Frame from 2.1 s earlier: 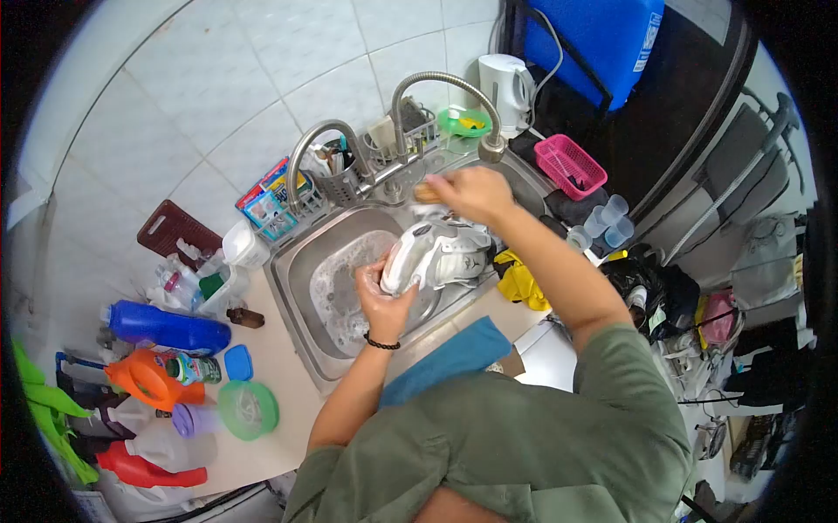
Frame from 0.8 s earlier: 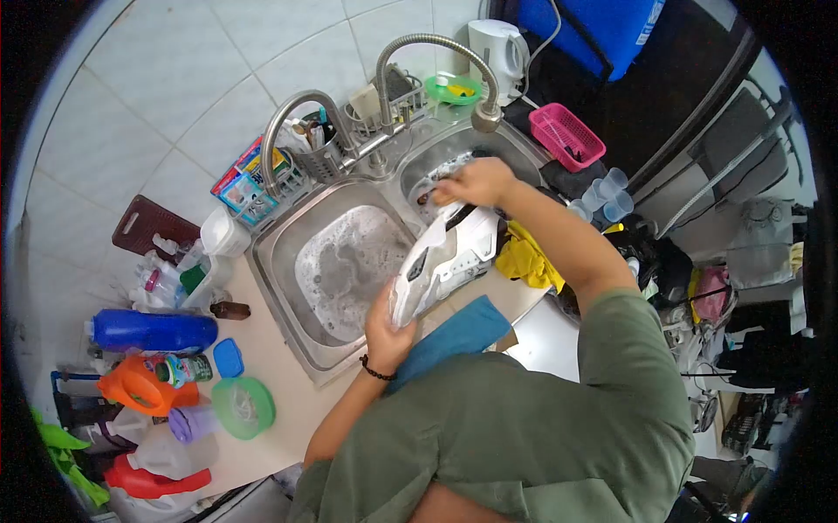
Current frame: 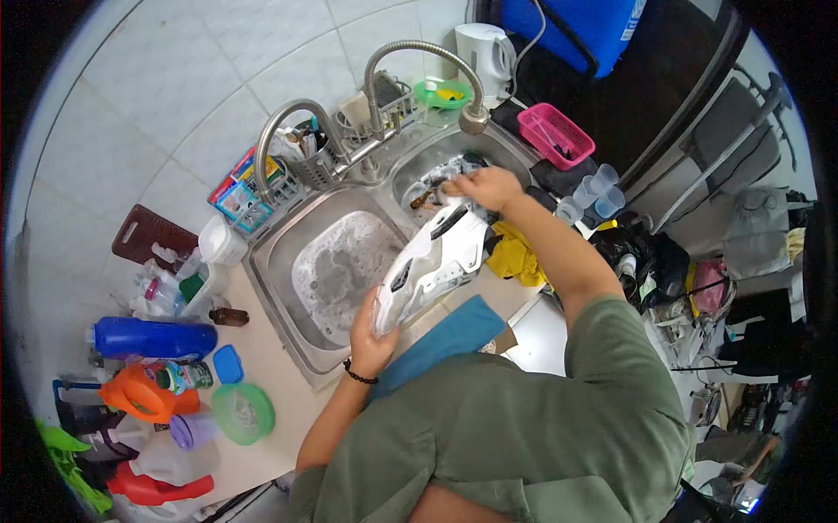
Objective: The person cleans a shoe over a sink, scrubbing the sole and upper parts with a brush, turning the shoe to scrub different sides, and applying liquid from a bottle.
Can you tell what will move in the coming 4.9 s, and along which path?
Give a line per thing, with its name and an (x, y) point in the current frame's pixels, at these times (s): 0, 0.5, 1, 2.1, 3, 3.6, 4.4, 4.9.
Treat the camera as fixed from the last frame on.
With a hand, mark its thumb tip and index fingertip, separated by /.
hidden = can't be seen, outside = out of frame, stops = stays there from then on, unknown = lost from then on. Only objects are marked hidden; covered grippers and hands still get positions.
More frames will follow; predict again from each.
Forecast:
white and grey sneaker: (432, 265) (431, 268) (422, 278) (425, 257) (415, 252) (407, 252) (435, 247) (447, 258)
wooden brush with white bristles: (453, 188) (451, 200) (395, 242) (468, 204) (432, 215) (400, 213) (471, 210) (463, 207)
left hand: (395, 324)/(378, 286) (389, 324)/(377, 281) (393, 315)/(373, 274) (398, 299)/(369, 269) (398, 286)/(373, 271) (416, 277)/(367, 236) (416, 195)/(447, 210) (430, 210)/(454, 232)
right hand: (453, 181)/(465, 191) (446, 197)/(471, 201) (388, 238)/(418, 236) (462, 197)/(479, 202) (424, 220)/(458, 215) (401, 233)/(403, 208) (477, 214)/(479, 212) (473, 206)/(486, 216)

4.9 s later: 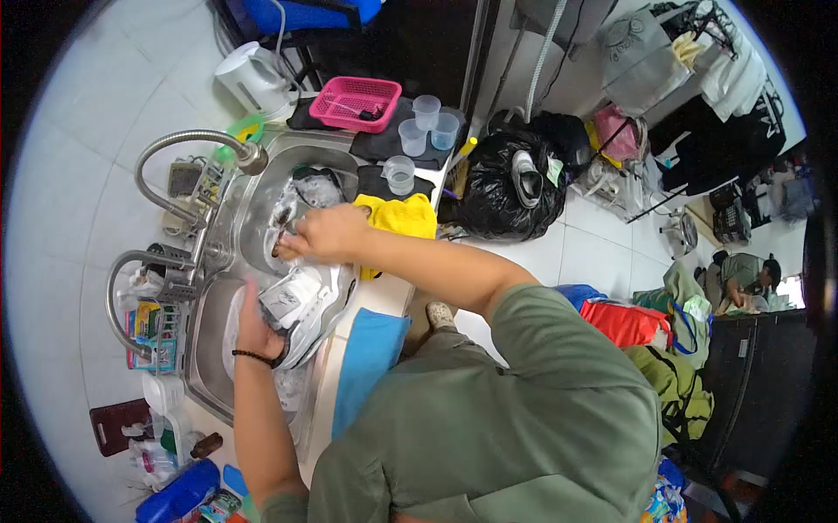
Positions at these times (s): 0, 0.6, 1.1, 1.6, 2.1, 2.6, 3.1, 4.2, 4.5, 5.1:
white and grey sneaker: (301, 303) (314, 290) (317, 298) (317, 296) (310, 297) (308, 293) (275, 299) (198, 366) (220, 385) (225, 334)
wooden brush with white bristles: (285, 248) (319, 238) (324, 253) (327, 252) (322, 247) (322, 243) (289, 222) (330, 231) stops
left hand: (257, 275)/(294, 275) (309, 306)/(309, 297) (307, 304)/(309, 283) (304, 302)/(306, 284) (299, 305)/(303, 286) (296, 304)/(298, 286) (271, 322)/(265, 301) (204, 414)/(207, 371) (211, 422)/(209, 381) (208, 339)/(218, 340)
right hand: (291, 243)/(315, 238) (295, 251)/(311, 241) (294, 263)/(310, 243) (297, 259)/(310, 245) (291, 254)/(309, 238) (295, 255)/(306, 242) (256, 231)/(276, 221) (238, 406)/(208, 385) (190, 374)/(169, 363) (207, 304)/(211, 292)

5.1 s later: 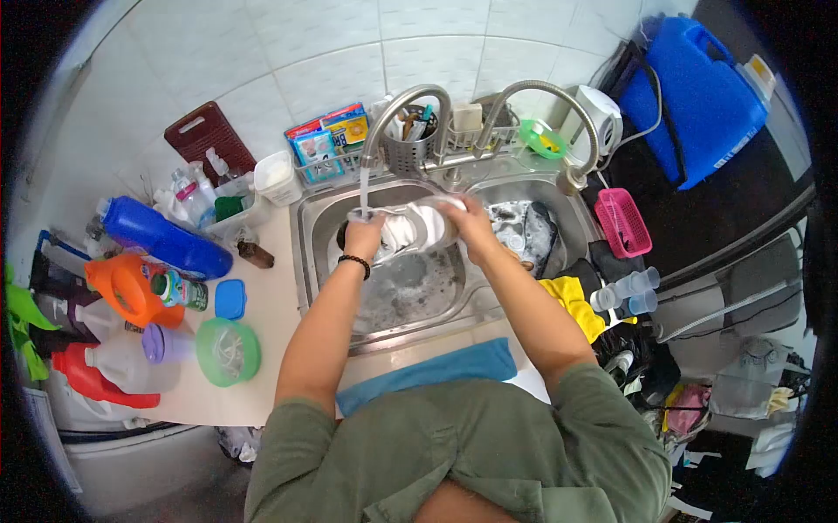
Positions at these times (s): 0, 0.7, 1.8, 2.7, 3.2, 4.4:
white and grey sneaker: (403, 229) (398, 236) (393, 223) (428, 249) (475, 271) (469, 261)
left hand: (380, 212)/(380, 221) (377, 212)/(381, 212) (306, 216)/(338, 197) (391, 267)/(394, 258) (446, 323)/(426, 261) (494, 290)/(486, 267)
right hand: (439, 203)/(440, 199) (420, 243)/(413, 218) (459, 205)/(443, 214) (460, 199)/(462, 197) (509, 234)/(506, 232) (504, 249)/(506, 243)

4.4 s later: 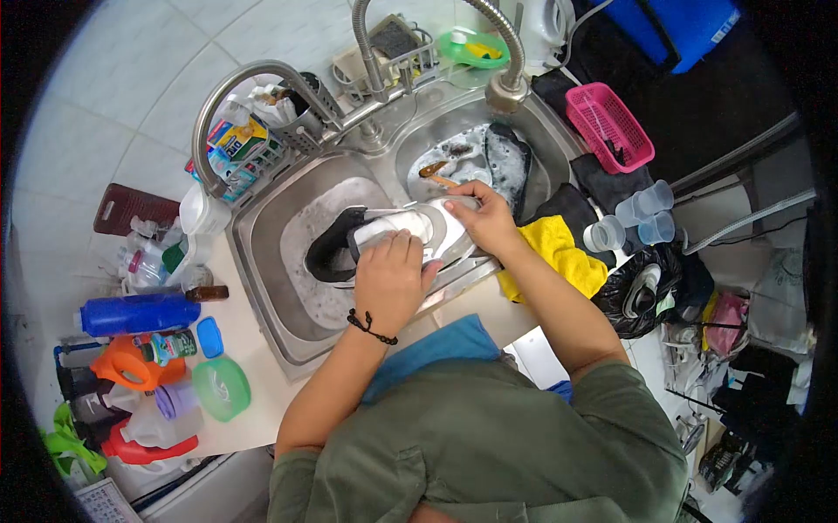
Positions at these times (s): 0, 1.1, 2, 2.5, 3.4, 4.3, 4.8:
white and grey sneaker: (399, 238) (396, 231) (408, 233) (413, 231) (397, 230) (412, 227) (416, 226)
small brown glass bottle: (208, 294) (208, 291) (375, 205) (379, 200) (207, 300) stops
left hand: (436, 267)/(417, 242) (209, 277)/(201, 288) (360, 221)/(371, 182) (373, 218)/(373, 180) (219, 287)/(195, 312) (423, 269)/(416, 224) (428, 271)/(435, 218)
right hand: (446, 206)/(449, 195) (457, 200)/(460, 192) (453, 198)/(457, 191) (454, 199)/(457, 190) (454, 200)/(458, 193) (458, 183)/(463, 172) (457, 181)/(465, 178)

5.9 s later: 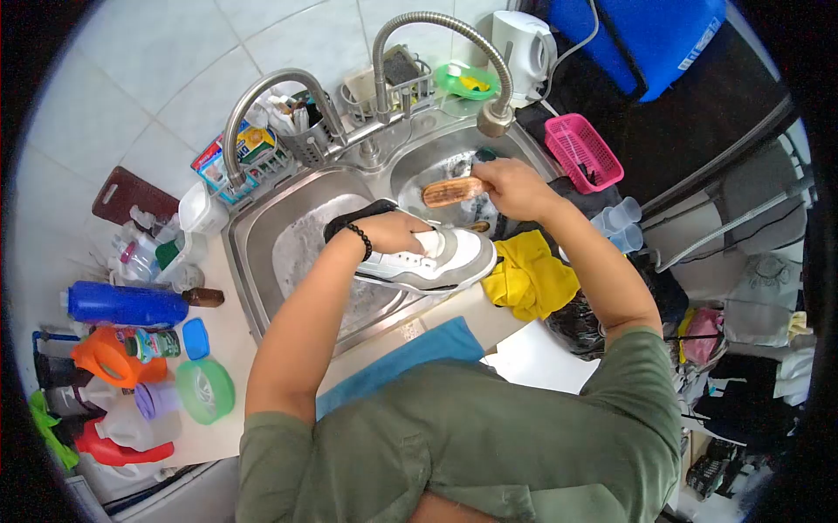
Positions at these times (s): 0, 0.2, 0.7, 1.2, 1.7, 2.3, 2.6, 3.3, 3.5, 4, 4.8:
white and grey sneaker: (419, 259) (418, 260) (421, 267) (430, 266) (430, 261) (424, 273) (418, 269) (405, 271) (406, 270) (414, 258) (403, 248)
wooden brush with black bristles: (453, 191) (451, 194) (453, 213) (452, 241) (457, 201) (444, 251) (449, 240) (430, 254) (436, 240) (447, 158) hidden
left hand: (424, 254)/(429, 238) (434, 241)/(426, 239) (431, 247)/(420, 243) (439, 242)/(432, 247) (437, 255)/(435, 247) (435, 267)/(450, 237) (420, 286)/(441, 242) (415, 289)/(432, 249) (416, 290)/(432, 250) (414, 281)/(424, 247) (409, 268)/(414, 238)
right hand: (490, 191)/(478, 182) (488, 195)/(479, 187) (458, 200)/(471, 198) (444, 224)/(463, 215) (467, 184)/(482, 195) (465, 246)/(479, 238) (477, 225)/(491, 237) (456, 234)/(481, 245) (463, 220)/(487, 235) (463, 160)/(460, 177) (451, 178)/(465, 178)

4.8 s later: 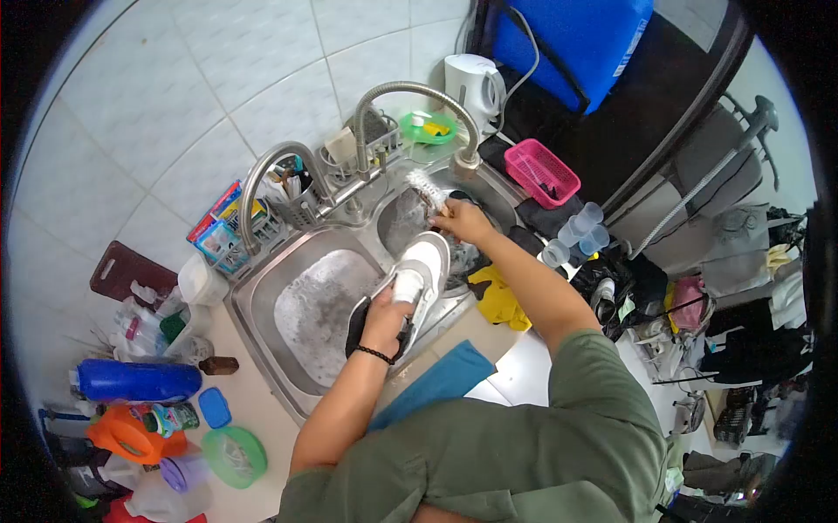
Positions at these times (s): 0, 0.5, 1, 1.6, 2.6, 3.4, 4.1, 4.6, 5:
white and grey sneaker: (406, 290) (403, 303) (408, 300) (406, 312) (405, 314) (422, 309) (426, 313) (429, 327) (429, 334)
wooden brush with white bristles: (428, 191) (428, 239) (449, 252) (430, 261) (428, 305) (423, 227) (368, 232) (454, 316) (452, 338)
left hand: (414, 306)/(412, 280) (410, 287)/(414, 276) (368, 273)/(414, 264) (357, 280)/(420, 269) (387, 267)/(427, 271) (426, 304)/(430, 289) (446, 294)/(427, 291) (443, 288)/(445, 293) (434, 266)/(456, 281)
right hand: (433, 221)/(443, 218) (441, 263)/(439, 247) (473, 256)/(475, 237) (429, 258)/(456, 251) (430, 286)/(455, 268) (418, 213)/(442, 217) (370, 269)/(380, 224) (452, 300)/(471, 291) (449, 315)/(464, 301)

